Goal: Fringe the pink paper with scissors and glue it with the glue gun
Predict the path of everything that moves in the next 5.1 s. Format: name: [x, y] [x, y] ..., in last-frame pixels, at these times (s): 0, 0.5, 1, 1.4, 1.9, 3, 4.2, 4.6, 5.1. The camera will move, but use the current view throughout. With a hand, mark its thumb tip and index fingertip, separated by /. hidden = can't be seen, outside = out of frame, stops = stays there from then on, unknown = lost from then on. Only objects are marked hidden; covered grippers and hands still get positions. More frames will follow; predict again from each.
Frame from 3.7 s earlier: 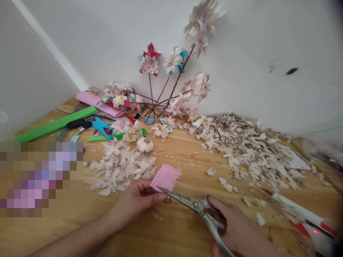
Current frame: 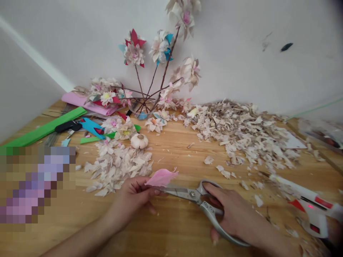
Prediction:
small pink paper piece: [161, 178] [161, 173] [163, 171] [162, 173] [162, 172] [158, 167] [162, 165] [159, 167] [158, 165]
left hand: [163, 192]/[162, 189] [163, 190]/[165, 185] [162, 188]/[163, 187] [160, 189]/[159, 186] [159, 187]/[161, 184] [159, 183]/[159, 180] [157, 181]/[156, 182] stops
right hand: [208, 243]/[207, 205] [207, 237]/[210, 207] [209, 237]/[212, 207] [208, 240]/[203, 199] [206, 243]/[200, 199] [199, 239]/[200, 203] [206, 230]/[206, 205] [208, 240]/[204, 202] [205, 235]/[201, 200]

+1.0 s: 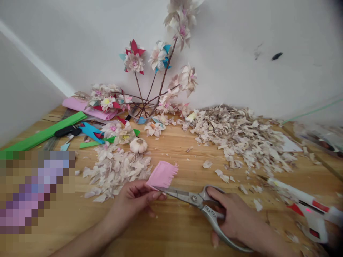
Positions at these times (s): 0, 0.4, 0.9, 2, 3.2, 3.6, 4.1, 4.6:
small pink paper piece: [162, 176] [161, 177] [161, 176] [157, 171] [161, 170] [158, 171] stops
left hand: [161, 193]/[162, 192] [159, 194]/[158, 191] [158, 192]/[160, 189] [158, 188]/[158, 185] [156, 186]/[155, 187] stops
right hand: [209, 244]/[211, 212] [208, 247]/[203, 204] [206, 250]/[199, 204] [199, 246]/[199, 208] [206, 237]/[206, 211] [208, 247]/[203, 207] [205, 241]/[200, 205] [204, 237]/[207, 210]

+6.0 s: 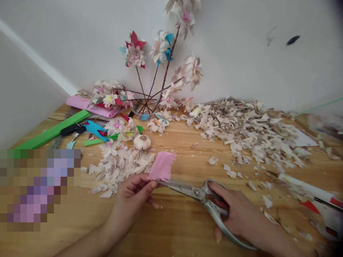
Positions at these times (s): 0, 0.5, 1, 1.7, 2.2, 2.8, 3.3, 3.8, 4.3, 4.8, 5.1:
small pink paper piece: [161, 166] [162, 167] [163, 166] [150, 157] [148, 158] [150, 158] [150, 158] [150, 158] stops
silver scissors: [200, 194] [201, 195] [202, 195] [204, 187] [202, 189] stops
left hand: [161, 182]/[160, 182] [160, 182]/[160, 183] [160, 182]/[159, 184] [154, 171]/[149, 172] [151, 172]/[147, 172] [152, 173]/[148, 175] [151, 171]/[147, 174] [153, 171]/[148, 174] stops
right hand: [210, 226]/[209, 202] [211, 226]/[215, 206] [212, 222]/[216, 206] [213, 195]/[218, 190] [214, 195]/[218, 193] [213, 194]/[218, 191] [216, 195]/[219, 190] [214, 194]/[220, 193] [216, 193]/[220, 194] stops

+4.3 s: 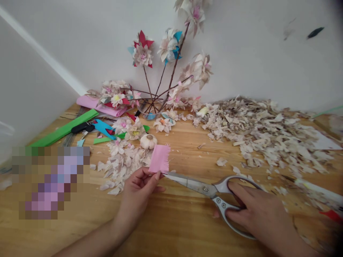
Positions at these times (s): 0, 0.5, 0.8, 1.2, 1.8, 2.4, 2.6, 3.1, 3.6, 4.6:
right hand: [225, 196]/[230, 197] [227, 197]/[231, 198] [226, 196]/[230, 197] [231, 198]/[231, 195] [229, 197]/[230, 195] [231, 199]/[230, 195] [232, 199]/[229, 194] [237, 200]/[232, 197] [238, 198]/[232, 198] [242, 198]/[234, 202]

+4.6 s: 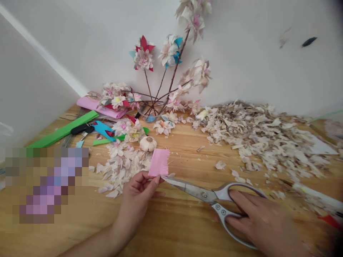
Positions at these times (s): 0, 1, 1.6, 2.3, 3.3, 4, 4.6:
small pink paper piece: [159, 163] [157, 163] [169, 176] [177, 202] [152, 229] [149, 190] [184, 199]
silver scissors: [208, 196] [210, 173] [203, 169] [203, 176] [204, 171] stops
left hand: [161, 176]/[157, 180] [160, 177]/[155, 177] [167, 189]/[162, 191] [161, 208]/[168, 210] [131, 228]/[141, 232] [131, 196]/[139, 195] [167, 202]/[175, 198]
right hand: [240, 202]/[233, 206] [225, 191]/[225, 184] [216, 186]/[218, 181] [218, 208]/[211, 208] [175, 176]/[162, 166] [200, 216]/[184, 213] [339, 250]/outside

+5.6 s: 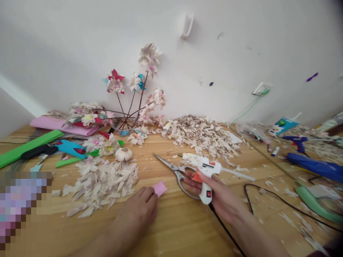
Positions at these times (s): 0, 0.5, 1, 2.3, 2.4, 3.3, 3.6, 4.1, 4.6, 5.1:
white and red glue gun: [205, 169] [199, 160] [201, 171] [186, 205] [185, 204] [188, 200] [186, 201] [190, 201] [185, 202] [188, 201]
right hand: [198, 173]/[193, 170] [191, 165]/[188, 164] [196, 175]/[194, 175] [182, 215]/[182, 217] [181, 214]/[182, 215] [186, 208]/[196, 218] [184, 212]/[197, 227] [187, 210]/[192, 218] [181, 210]/[186, 215] [186, 209]/[193, 216]

